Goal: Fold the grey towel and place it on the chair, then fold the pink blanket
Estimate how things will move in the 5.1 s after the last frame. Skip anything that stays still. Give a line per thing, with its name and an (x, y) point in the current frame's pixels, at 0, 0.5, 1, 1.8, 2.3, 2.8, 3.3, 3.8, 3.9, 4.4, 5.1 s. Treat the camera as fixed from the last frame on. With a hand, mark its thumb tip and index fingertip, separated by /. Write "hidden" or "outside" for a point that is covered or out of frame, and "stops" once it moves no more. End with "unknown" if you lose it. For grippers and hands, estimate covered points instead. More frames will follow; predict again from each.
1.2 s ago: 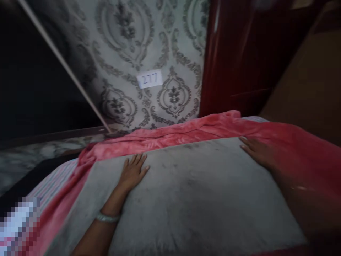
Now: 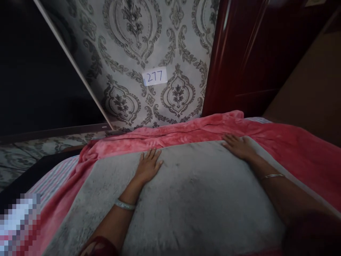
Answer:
left hand: (162, 161)/(160, 151) (117, 162)/(116, 155) (167, 193)/(169, 175) (161, 247)/(164, 214) (142, 230)/(148, 205) outside/(161, 233) outside/(123, 228) outside/(105, 236) outside/(104, 232) outside/(92, 230) outside/(96, 229)
right hand: (221, 143)/(220, 137) (234, 139)/(233, 134) (217, 174)/(212, 159) (211, 224)/(199, 199) (225, 196)/(217, 177) (174, 164)/(170, 154) (132, 209)/(123, 197) (113, 210)/(103, 199) (110, 205)/(102, 194) (97, 201)/(90, 190) (111, 204)/(103, 192)

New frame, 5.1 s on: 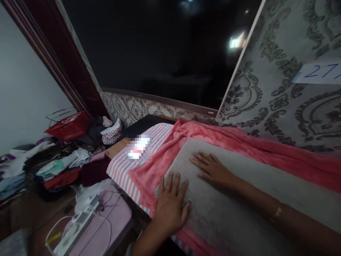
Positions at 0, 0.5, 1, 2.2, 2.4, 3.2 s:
left hand: (188, 203)/(188, 182) (188, 201)/(187, 182) (192, 198)/(189, 181) (310, 204)/(307, 185) (305, 203)/(305, 185) (323, 210)/(312, 187)
right hand: (196, 172)/(190, 158) (232, 181)/(225, 165) (336, 222)/(324, 194) outside outside unknown

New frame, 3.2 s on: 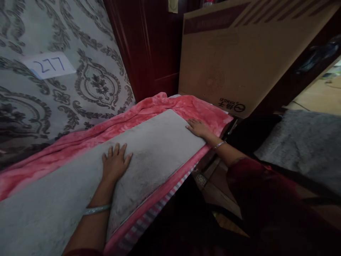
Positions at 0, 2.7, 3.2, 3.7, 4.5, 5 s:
grey towel: (93, 185) (127, 176) (153, 154) (156, 152) (154, 157) (154, 157)
left hand: (129, 154)/(124, 145) outside (138, 150)/(140, 141) (154, 148)/(150, 140) (99, 179)/(95, 173) (104, 179)/(94, 172)

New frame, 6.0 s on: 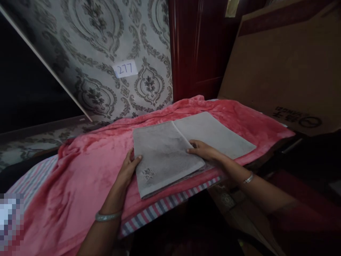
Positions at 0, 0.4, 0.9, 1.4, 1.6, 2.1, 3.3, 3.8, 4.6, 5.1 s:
grey towel: (183, 149) (184, 146) (185, 147) (185, 146) (185, 144) (186, 144) stops
left hand: (144, 154)/(136, 147) (145, 155)/(135, 148) (181, 183)/(179, 175) (178, 178)/(183, 175) (176, 168)/(180, 167) (170, 124)/(170, 125) (174, 122)/(175, 118) (176, 129)/(176, 123) (175, 133)/(177, 126) (175, 132)/(177, 126)
right hand: (185, 150)/(184, 147) (192, 152)/(191, 149) (190, 152)/(189, 149) (193, 154)/(191, 148) (193, 153)/(190, 143) (193, 153)/(191, 143) (195, 155)/(192, 145) (195, 155)/(192, 145) (178, 169)/(168, 157) (191, 189)/(176, 173)

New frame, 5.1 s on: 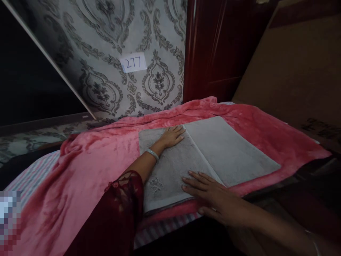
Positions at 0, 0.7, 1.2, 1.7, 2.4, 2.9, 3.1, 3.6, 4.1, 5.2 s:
grey towel: (198, 154) (198, 154) (198, 154) (198, 154) (198, 154) (198, 154) (198, 154) (198, 154) (194, 147) (180, 162)
left hand: (183, 137)/(186, 130) (173, 184)/(179, 165) (178, 223)/(188, 193) (149, 140)/(154, 136) (166, 131)/(171, 131) (181, 133)/(186, 132) (182, 135)/(186, 132) (192, 143)/(192, 136) (204, 170)/(207, 156) (175, 135)/(174, 133)
right hand: (200, 212)/(183, 190) (154, 145)/(149, 137) (153, 146)/(149, 139) (146, 164)/(140, 150) (173, 164)/(164, 153) (177, 167)/(167, 153) (189, 193)/(173, 175) (247, 152)/(241, 141) (256, 148)/(256, 149) (198, 198)/(179, 179)

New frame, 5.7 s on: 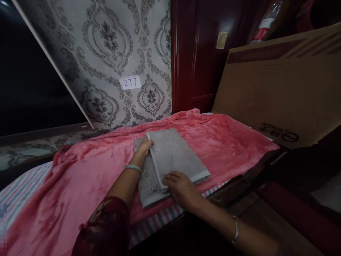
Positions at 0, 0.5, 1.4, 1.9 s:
grey towel: (169, 161) (168, 162) (184, 157) (183, 157)
left hand: (154, 141)/(155, 137) (156, 141)/(155, 138) (150, 147)/(150, 142) (142, 142)/(142, 141)
right hand: (171, 184)/(161, 181) (171, 186)/(161, 180) (239, 151)/(240, 148) (196, 169)/(194, 156)

